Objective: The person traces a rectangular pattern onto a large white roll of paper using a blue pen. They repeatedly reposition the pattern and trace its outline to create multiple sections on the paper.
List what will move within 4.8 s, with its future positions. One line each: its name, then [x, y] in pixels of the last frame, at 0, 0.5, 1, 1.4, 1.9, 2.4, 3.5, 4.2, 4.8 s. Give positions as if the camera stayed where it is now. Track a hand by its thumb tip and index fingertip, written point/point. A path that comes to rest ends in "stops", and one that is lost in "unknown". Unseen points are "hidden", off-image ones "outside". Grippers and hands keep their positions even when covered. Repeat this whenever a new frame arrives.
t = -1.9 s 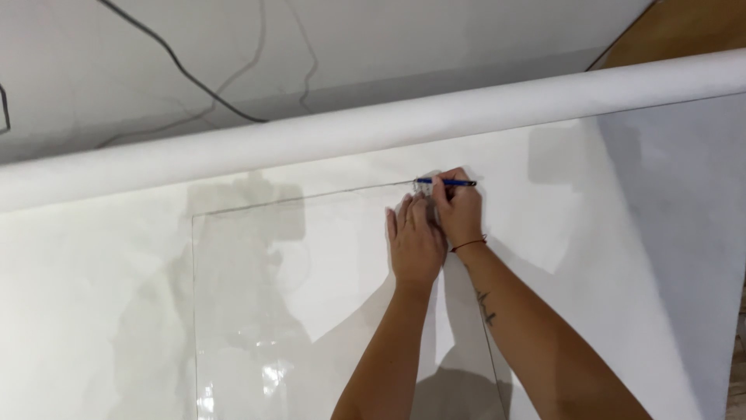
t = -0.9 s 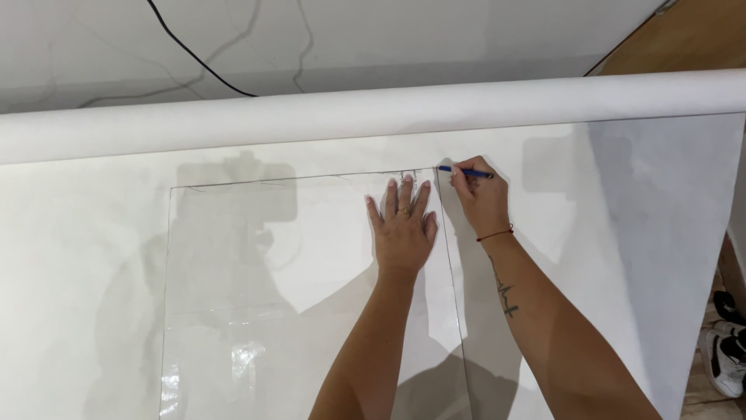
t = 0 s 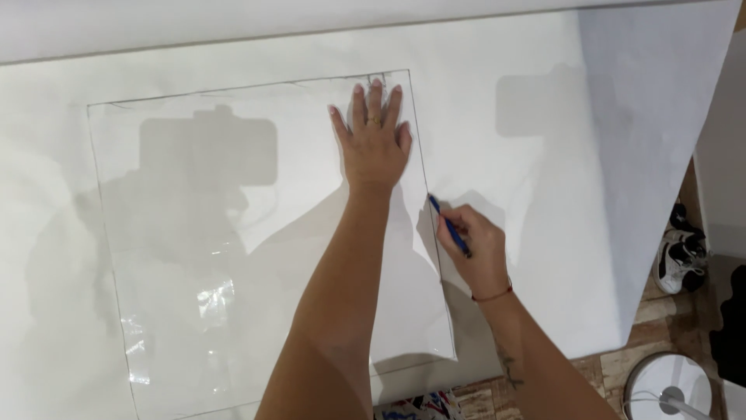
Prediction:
blue pen: [450, 226] [461, 311] [482, 393] [535, 397] [456, 310] [607, 317] [305, 2] [116, 41] [228, 7]
clear plastic rectangular pattern: [270, 228] [270, 228] [270, 228] [270, 228] [290, 236] [448, 257] [225, 304] stops
large roll of white paper: [303, 61] [303, 61] [303, 61] [303, 61] [303, 61] [303, 61] [199, 163] [16, 232] outside
left hand: [406, 124]/[399, 88] [405, 118]/[397, 83] [408, 115]/[403, 82] [405, 111]/[392, 73] [205, 253]/[195, 222] [214, 341]/[190, 317] outside outside outside
right hand: [439, 222]/[439, 218] [450, 308]/[450, 302] [471, 390]/[469, 375] [520, 378]/[505, 374] [434, 313]/[448, 318] [586, 315]/[594, 323] [307, 57]/outside [138, 101]/[107, 23] [228, 57]/outside

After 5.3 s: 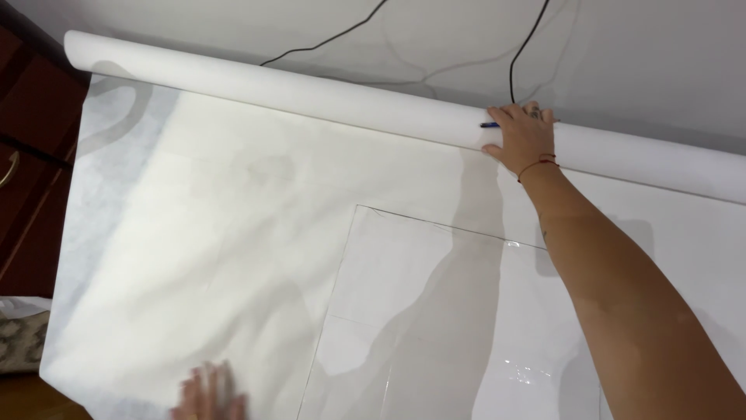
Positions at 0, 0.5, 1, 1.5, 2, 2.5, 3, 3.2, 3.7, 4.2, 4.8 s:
blue pen: [494, 125] outside [690, 418] outside outside [701, 237] [738, 250] [717, 233] [686, 249] [686, 227] [673, 192]
large roll of white paper: [361, 187] [551, 234] [533, 217] [672, 346] [672, 346] [672, 346] [602, 297] [571, 277] [517, 268] [491, 253] [468, 229]
left hand: [238, 395]/[222, 366] outside/[362, 372] [296, 337]/[261, 315] [416, 369]/[399, 328] [405, 373]/[386, 334] [421, 364]/[412, 327] [470, 392]/[465, 352] [471, 394]/[466, 353] [474, 383]/[468, 344] [428, 347]/[415, 305] outside/[507, 372]
right hand: [484, 149]/[491, 114] outside [664, 411]/[664, 411] outside outside [665, 249]/[674, 211] [694, 257]/[713, 235] [670, 243]/[689, 212] [645, 279]/[655, 231] [642, 262]/[660, 213] [637, 228]/[643, 177]

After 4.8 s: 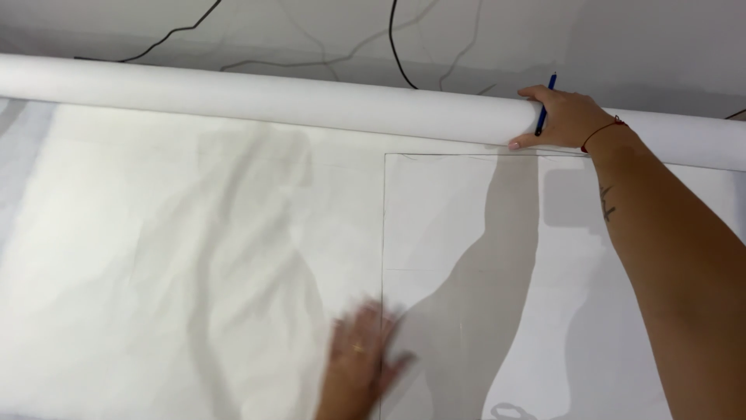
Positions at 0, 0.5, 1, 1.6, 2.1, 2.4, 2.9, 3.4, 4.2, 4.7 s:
blue pen: [544, 105] [598, 59] [654, 321] [629, 316] [658, 355] [661, 365] [656, 364] [655, 366] [654, 364] [650, 357]
clear plastic rectangular pattern: [519, 286] [482, 247] [501, 250] [482, 247] [479, 254] [483, 254] [482, 260] [488, 266] stops
large roll of white paper: [350, 181] [319, 138] [317, 206] stops
left hand: [412, 356]/[394, 314] [377, 363]/[386, 314] [390, 354]/[402, 301] [452, 373]/[431, 331] [449, 379]/[428, 340] [448, 380]/[427, 344] [445, 382]/[427, 347] [441, 387]/[423, 352] [439, 387]/[420, 352] [374, 253]/[362, 223]
right hand: [512, 149]/[520, 93] [553, 74]/[569, 40] [612, 327]/[634, 285] [579, 325]/[606, 283] [607, 365]/[625, 323] [610, 375]/[625, 330] [610, 378]/[622, 330] [614, 379]/[614, 333] [611, 378]/[613, 334] [607, 367]/[612, 324]

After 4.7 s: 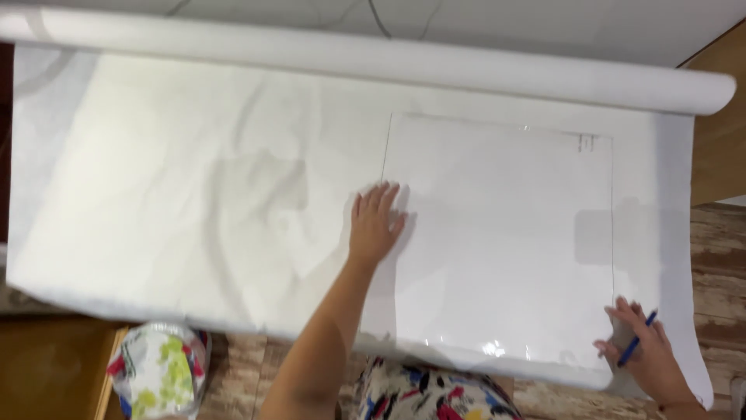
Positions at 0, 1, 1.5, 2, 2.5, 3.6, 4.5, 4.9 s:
blue pen: [636, 338] [636, 335] [630, 333] [631, 337] [636, 341] [662, 334] [413, 105] [411, 106]
clear plastic rectangular pattern: [499, 239] [488, 225] [477, 215] [479, 220] [492, 228] [487, 216] stops
left hand: [402, 214]/[396, 186] [387, 163]/[392, 133] [383, 162]/[389, 131] [383, 165]/[387, 134] [403, 155]/[398, 126] [419, 152]/[402, 125] stops
right hand: [597, 345]/[604, 309] [595, 346]/[607, 305] [589, 340]/[603, 304] [590, 342]/[601, 308] [595, 346]/[606, 312] [626, 327]/[637, 299] [400, 106]/[400, 105] [398, 107]/[397, 105]

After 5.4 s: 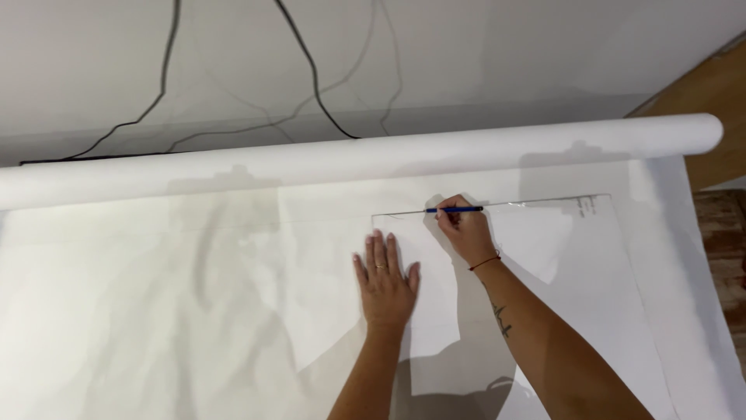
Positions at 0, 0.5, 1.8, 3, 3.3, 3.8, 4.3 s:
blue pen: [455, 209] [565, 204] [630, 198] [650, 241] [672, 296] [711, 419] outside
left hand: [419, 263]/[391, 236] [418, 263]/[395, 235] [614, 250]/[612, 230] [614, 248]/[610, 215] [616, 242]/[609, 214] [610, 240]/[607, 212] [611, 236]/[613, 212]
right hand: [441, 213]/[440, 209] [548, 206]/[549, 204] [613, 200]/[614, 197] [637, 234]/[640, 227] [655, 286]/[657, 280] [694, 408]/[687, 398] outside

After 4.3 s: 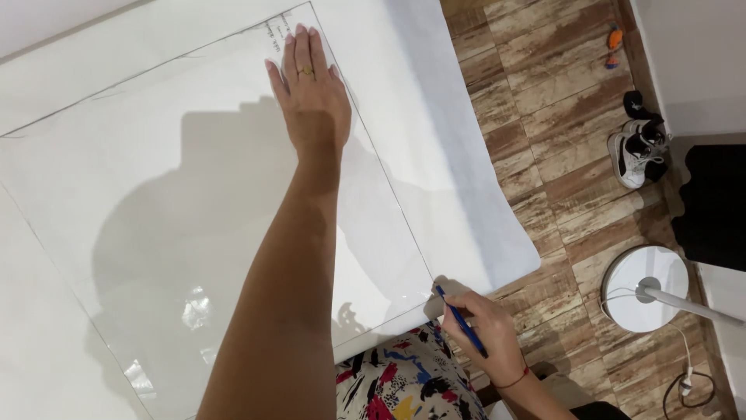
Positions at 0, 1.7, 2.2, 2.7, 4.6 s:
blue pen: [462, 322] hidden hidden [287, 330] [187, 31]
clear plastic rectangular pattern: [216, 216] [216, 216] [216, 216] [216, 216] [195, 322]
large roll of white paper: [58, 76] outside outside outside [27, 238]
left hand: [327, 67]/[310, 30] outside outside outside outside

